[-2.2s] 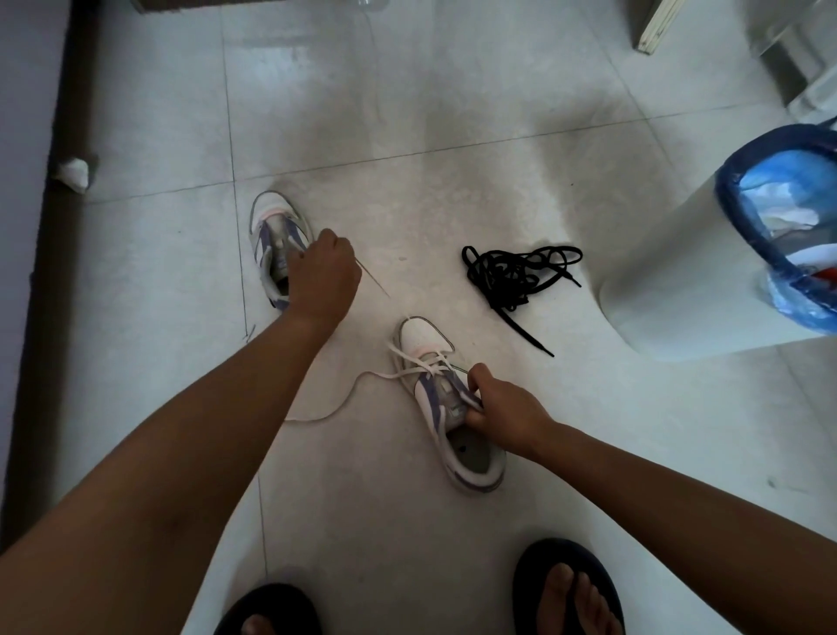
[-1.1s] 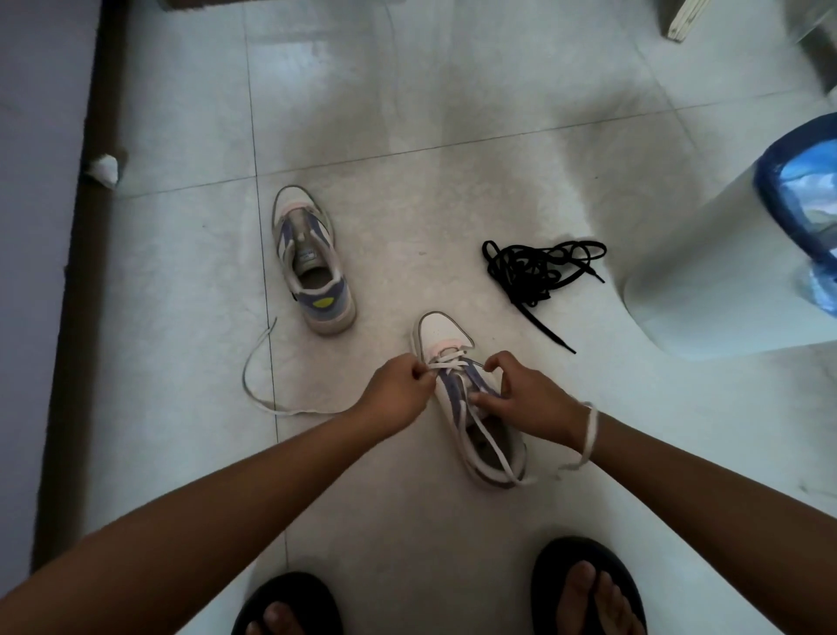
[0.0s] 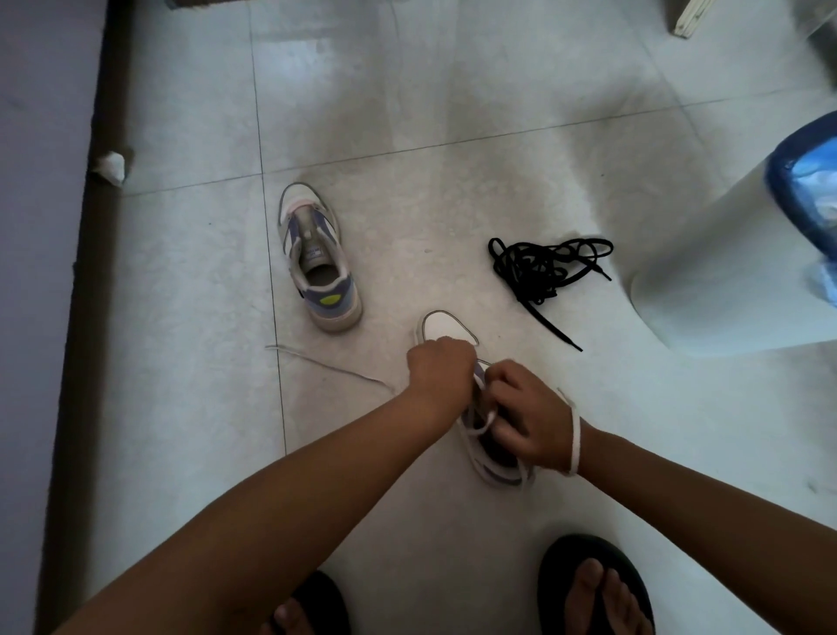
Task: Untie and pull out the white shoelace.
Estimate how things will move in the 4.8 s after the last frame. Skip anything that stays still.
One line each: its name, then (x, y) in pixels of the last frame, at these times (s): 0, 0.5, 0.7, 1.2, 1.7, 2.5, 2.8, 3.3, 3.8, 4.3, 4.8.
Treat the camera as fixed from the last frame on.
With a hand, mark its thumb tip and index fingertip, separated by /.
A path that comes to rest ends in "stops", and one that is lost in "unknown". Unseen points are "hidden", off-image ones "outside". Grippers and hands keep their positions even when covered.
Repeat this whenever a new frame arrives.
white shoelace: (479, 393) (472, 405) (471, 387) (468, 383) (470, 370) (463, 376) (453, 369) (458, 368) (429, 363) (416, 381) (436, 368)
left hand: (457, 359)/(456, 352) (449, 351)/(458, 340) (447, 343)/(443, 336) (426, 346)/(426, 341) (453, 345)/(448, 367) (446, 348)/(440, 364) (402, 339)/(401, 342) (441, 351)/(439, 385) (341, 325)/(344, 324) (388, 361)/(369, 371) (468, 402)/(447, 401)
right hand: (488, 411)/(485, 406) (501, 404)/(511, 390) (496, 398)/(509, 387) (497, 397)/(507, 387) (497, 397)/(504, 382) (494, 395)/(501, 385) (492, 395)/(499, 385) (493, 400)/(500, 378) (494, 400)/(503, 381) (485, 383)/(501, 382) (469, 348)/(470, 342)

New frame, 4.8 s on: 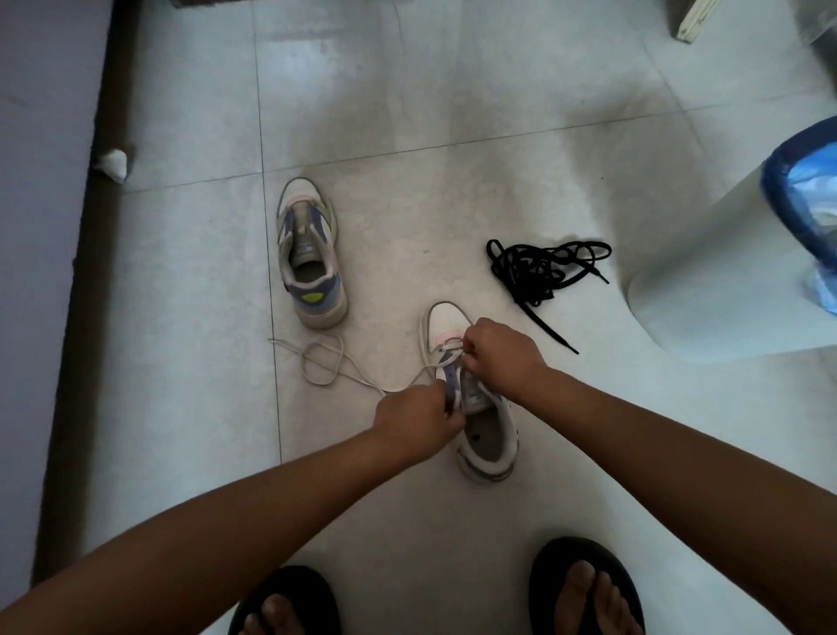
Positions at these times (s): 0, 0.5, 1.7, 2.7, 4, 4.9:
white shoelace: (432, 368) (436, 361) (447, 354) (461, 351) (471, 355) (489, 334)
left hand: (461, 403)/(442, 401) (446, 405)/(427, 401) (437, 406)/(421, 403) (444, 400)/(431, 391) stops
right hand: (465, 349)/(466, 342) (469, 345)/(476, 344) (481, 360)/(491, 372) (481, 361)/(494, 370) (494, 358)/(504, 374) (598, 242)/(598, 255)

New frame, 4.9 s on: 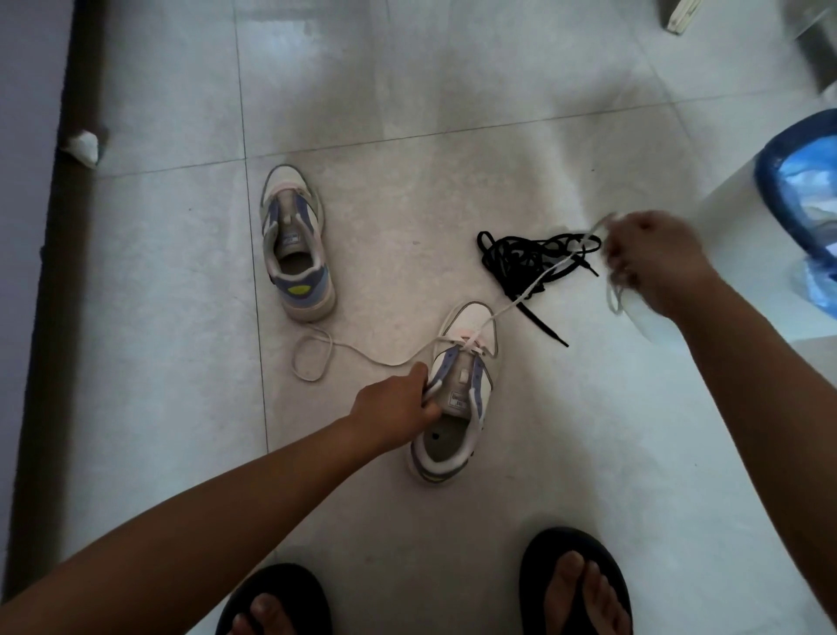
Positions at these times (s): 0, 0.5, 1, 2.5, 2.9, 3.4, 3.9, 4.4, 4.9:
white and purple sneaker: (456, 391) (455, 391) (454, 392) (466, 379) (424, 379) (332, 378) (324, 376) stops
white shoelace: (481, 327) (437, 344) (438, 337) (422, 354) (476, 361) (504, 280) (443, 342) (403, 353) (409, 358)
left hand: (438, 399)/(418, 390) (438, 402)/(417, 384) (422, 333)/(452, 344) (479, 413)/(443, 359) (412, 408)/(413, 354) (313, 403)/(318, 345) stops
right hand: (592, 235)/(592, 248) (467, 338)/(469, 333) (480, 336)/(475, 347) (481, 338)/(466, 325) (508, 315)/(501, 289) (656, 166)/(664, 147) (558, 302)/(566, 280) (409, 355)/(411, 327) (417, 384)/(427, 376)

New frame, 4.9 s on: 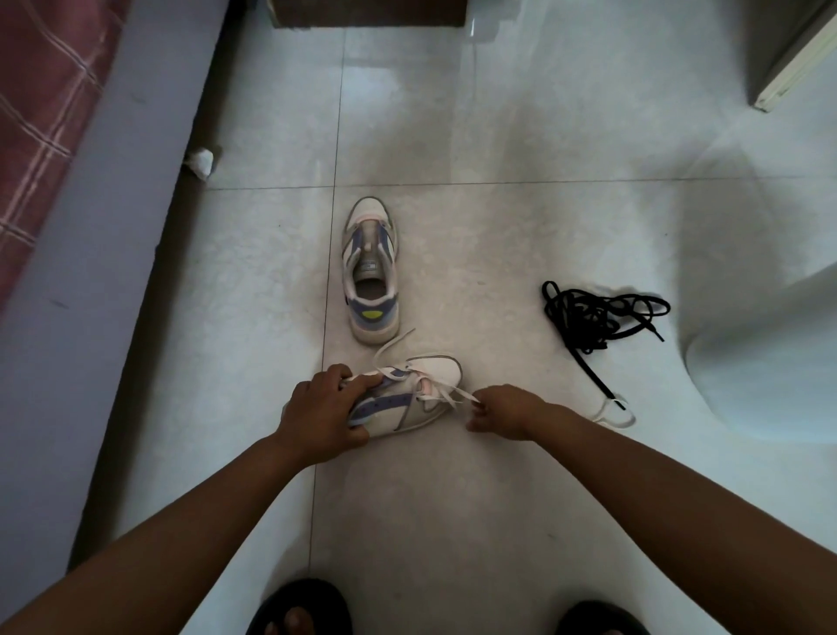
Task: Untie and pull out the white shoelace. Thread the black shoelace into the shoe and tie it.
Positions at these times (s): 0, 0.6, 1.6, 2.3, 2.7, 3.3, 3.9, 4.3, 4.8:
white and purple sneaker: (386, 401) (388, 403) (397, 404) (397, 404) (397, 404) (430, 410) (480, 324) (511, 299) (523, 297)
white shoelace: (460, 394) (552, 333) (576, 307) (739, 322) outside outside stops
black shoelace: (600, 314) (600, 314) (600, 314) (600, 314) (600, 314) (600, 314) (600, 314) (625, 338) (754, 263)
black shoelace: (583, 330) (583, 330) (583, 330) (583, 330) (583, 330) (583, 330) (583, 330) (603, 346) (600, 346)
left hand: (370, 426)/(377, 369) (368, 424)/(378, 373) (612, 356)/(593, 257) (830, 231)/(835, 294) outside (402, 422)/(399, 339) (462, 403)/(454, 346) (517, 345)/(510, 304) outside
right hand: (467, 421)/(477, 415) (621, 277)/(642, 303) (583, 272)/(597, 302) (738, 291)/(633, 287) outside outside/(820, 274) (573, 371)/(566, 335) (616, 343)/(614, 343) (823, 170)/(799, 179)

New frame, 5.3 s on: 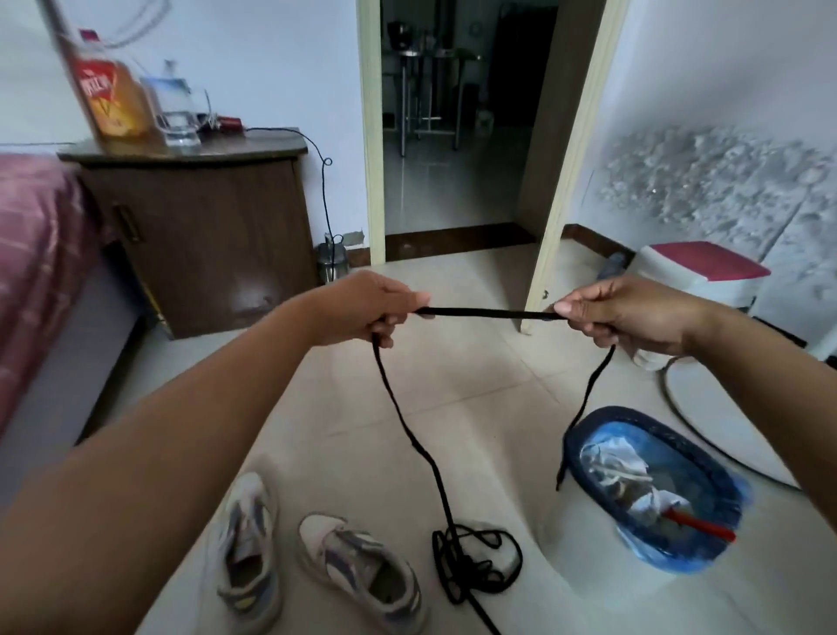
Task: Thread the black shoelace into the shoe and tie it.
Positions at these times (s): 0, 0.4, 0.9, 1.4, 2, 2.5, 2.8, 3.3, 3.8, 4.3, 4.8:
black shoelace: (458, 313) (410, 252) (422, 210) (422, 196) (327, 316) (347, 408) (355, 468) (364, 602) (375, 472) (386, 512) (361, 546)
left hand: (423, 302)/(419, 324) (365, 213)/(354, 247) (402, 193)/(385, 222) (140, 219)/(140, 255) (322, 280)/(323, 311) (216, 385)/(211, 410) (300, 492)/(308, 510) outside (303, 450)/(309, 437) (374, 548)/(384, 576) (357, 551)/(368, 565)
right hand: (562, 310)/(554, 328) (621, 280)/(617, 310) (446, 183)/(448, 227) (582, 166)/(591, 179) (330, 289)/(336, 313) (498, 427)/(504, 444) (413, 483)/(416, 501) outside (420, 430)/(411, 436) (397, 467)/(385, 464) (364, 557)/(351, 607)

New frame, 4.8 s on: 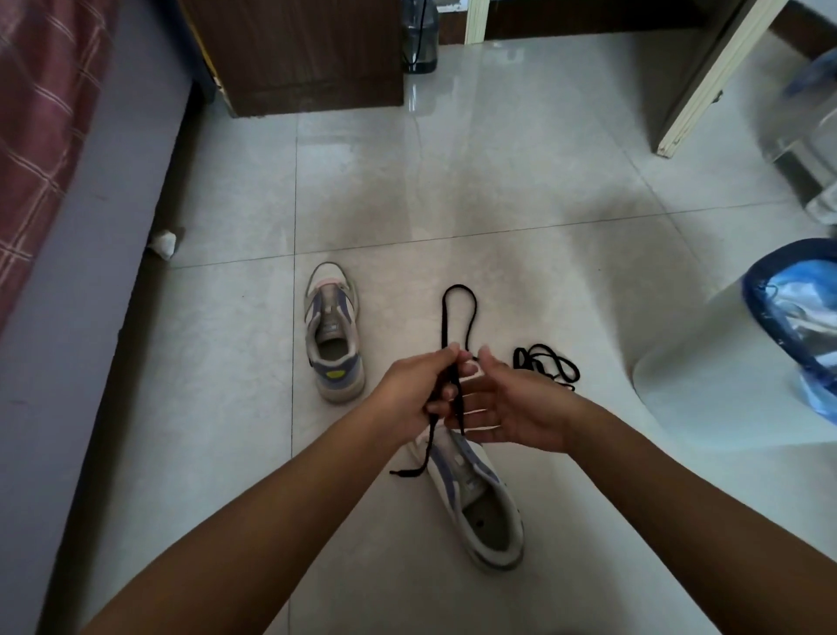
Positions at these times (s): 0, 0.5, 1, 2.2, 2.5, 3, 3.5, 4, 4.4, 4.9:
black shoelace: (458, 347) (463, 351) (457, 363) (434, 350) stops
left hand: (459, 350)/(471, 364) (444, 367)/(426, 344) (385, 443)/(395, 461) (411, 434)/(408, 451) (413, 434)/(407, 455) (414, 433)/(410, 453) (413, 430)/(415, 449) (415, 431)/(418, 451) (421, 437)/(417, 452) (445, 453)/(407, 434)
right hand: (467, 356)/(446, 398) (462, 372)/(454, 383) (484, 317)/(480, 320) (465, 422)/(469, 405) (465, 420)/(468, 405) (465, 418)/(467, 408) (460, 417)/(461, 406) (462, 424)/(464, 413) (456, 425)/(456, 416) (463, 452)/(462, 423)

